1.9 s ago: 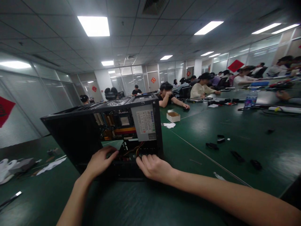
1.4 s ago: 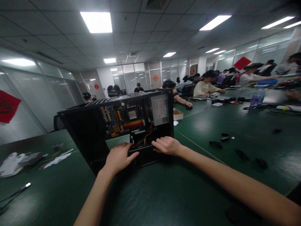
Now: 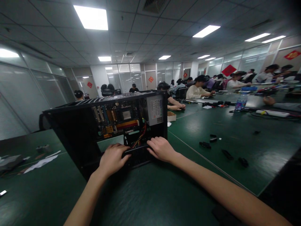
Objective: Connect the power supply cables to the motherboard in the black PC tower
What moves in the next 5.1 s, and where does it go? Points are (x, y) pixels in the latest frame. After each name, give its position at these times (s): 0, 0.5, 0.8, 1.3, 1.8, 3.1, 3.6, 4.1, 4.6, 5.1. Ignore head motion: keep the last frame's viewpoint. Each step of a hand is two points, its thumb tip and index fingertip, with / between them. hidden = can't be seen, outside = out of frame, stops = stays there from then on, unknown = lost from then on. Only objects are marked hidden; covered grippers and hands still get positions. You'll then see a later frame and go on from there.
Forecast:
multicolored power supply cable bundle: (140, 137) (140, 137) (136, 141) (135, 144) (134, 140) (123, 143) (122, 143) (122, 142) (125, 141) (128, 138)
left hand: (130, 154)/(131, 149) (129, 154)/(132, 150) (129, 155)/(132, 149) (130, 155)/(133, 149) (128, 155)/(131, 149) (122, 138)/(123, 138) (119, 138)/(122, 140) (120, 139)/(122, 142) (121, 137)/(122, 142) (125, 130)/(127, 136)
right hand: (148, 149)/(149, 144) (131, 142)/(131, 143) (135, 142)/(137, 140) (135, 147)/(135, 145) (130, 137)/(130, 140) (127, 137)/(124, 139) (121, 129)/(121, 131) (116, 131)/(116, 133) (120, 131)/(118, 131) (124, 126)/(122, 119)

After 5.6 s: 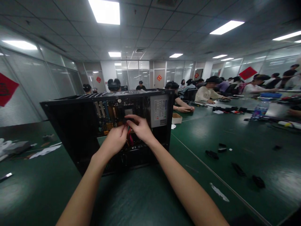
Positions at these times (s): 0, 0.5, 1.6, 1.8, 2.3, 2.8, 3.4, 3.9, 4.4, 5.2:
left hand: (127, 128)/(128, 135) (122, 128)/(123, 135) (128, 136)/(127, 143) (127, 134)/(127, 139) (128, 135)/(127, 138) (127, 133)/(125, 137) (127, 133)/(126, 137) (131, 131)/(130, 135) (133, 135)/(129, 144) (130, 140)/(127, 146)
right hand: (128, 121)/(124, 117) (131, 132)/(130, 128) (137, 135)/(137, 133) (137, 135)/(137, 133) (137, 135)/(137, 133) (136, 134)/(136, 133) (137, 131)/(136, 131) (138, 126)/(134, 126) (139, 130)/(137, 130) (137, 133)/(134, 133)

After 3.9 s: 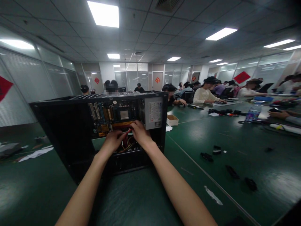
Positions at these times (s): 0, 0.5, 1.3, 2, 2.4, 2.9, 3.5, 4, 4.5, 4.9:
left hand: (127, 134)/(125, 137) (128, 137)/(124, 146) (125, 142)/(122, 149) stops
right hand: (134, 129)/(130, 128) (134, 132)/(133, 132) (132, 135)/(130, 135) stops

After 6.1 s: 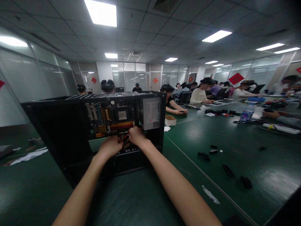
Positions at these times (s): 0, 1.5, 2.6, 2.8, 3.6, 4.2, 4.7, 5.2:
left hand: (123, 143)/(121, 148) (120, 135)/(122, 136) (120, 135)/(121, 137) (120, 135)/(121, 136) (120, 135)/(120, 135) (119, 137)/(120, 138) stops

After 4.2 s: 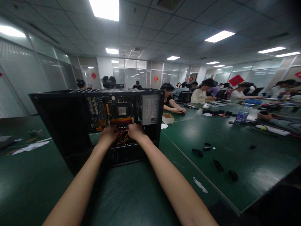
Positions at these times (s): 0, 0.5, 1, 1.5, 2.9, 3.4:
black PC tower case: (103, 129) (103, 129) (103, 129) (106, 128) (110, 130) (105, 128)
multicolored power supply cable bundle: (123, 135) (124, 135) (123, 135) (124, 137) (120, 145) (120, 145)
left hand: (119, 131)/(119, 132) (119, 131)/(119, 132) (118, 131)/(119, 133) (117, 140)/(114, 145) (118, 149)/(117, 143) (103, 143)/(108, 142)
right hand: (129, 130)/(129, 131) (130, 130)/(129, 131) (128, 129)/(129, 131) (127, 130)/(128, 131) (134, 147)/(141, 145) (119, 152)/(128, 152)

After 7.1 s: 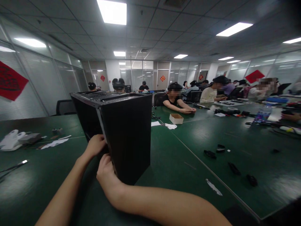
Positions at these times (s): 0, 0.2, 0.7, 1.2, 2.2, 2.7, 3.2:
black PC tower case: (115, 133) (117, 131) (118, 127) (120, 130) stops
left hand: (108, 138)/(107, 144) (115, 137)/(114, 144) (123, 150)/(122, 148) (138, 149)/(135, 149) stops
right hand: (103, 170)/(103, 165) (115, 160)/(117, 152) (130, 151)/(131, 148) (149, 146)/(150, 143) (147, 147)/(151, 145) stops

